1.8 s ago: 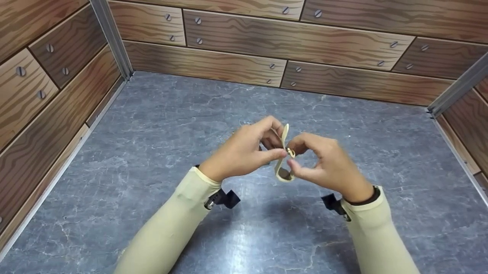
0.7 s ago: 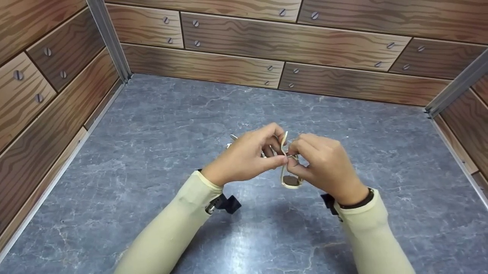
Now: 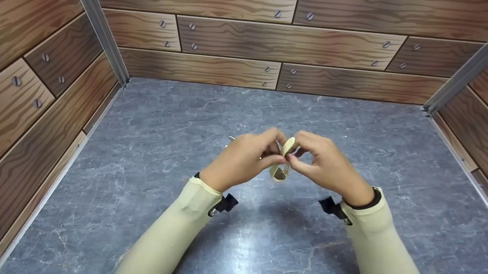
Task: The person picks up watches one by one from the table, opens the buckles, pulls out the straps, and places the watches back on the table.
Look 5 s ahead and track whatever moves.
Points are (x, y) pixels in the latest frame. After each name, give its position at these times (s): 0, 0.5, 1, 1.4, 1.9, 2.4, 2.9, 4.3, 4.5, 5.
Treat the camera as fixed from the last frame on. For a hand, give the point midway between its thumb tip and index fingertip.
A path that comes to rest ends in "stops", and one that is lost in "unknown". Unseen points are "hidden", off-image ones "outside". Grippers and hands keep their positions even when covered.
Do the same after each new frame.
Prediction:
cream strap wristwatch: (281, 165) (280, 172) (282, 176) (283, 177) (282, 175) (285, 173) (282, 170) (276, 161) (279, 162) (280, 168)
left hand: (292, 158) (292, 164) (293, 168) (293, 169) (293, 165) (293, 160) (290, 157) (284, 145) (285, 146) (293, 155)
right hand: (291, 159) (289, 168) (293, 171) (296, 172) (295, 168) (297, 165) (294, 160) (294, 158) (299, 153) (289, 163)

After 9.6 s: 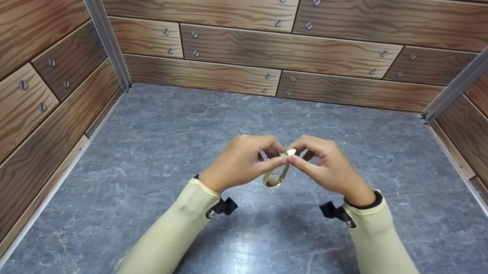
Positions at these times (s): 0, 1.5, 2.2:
left hand: (292, 162) (283, 149) (283, 149)
right hand: (292, 162) (298, 147) (294, 149)

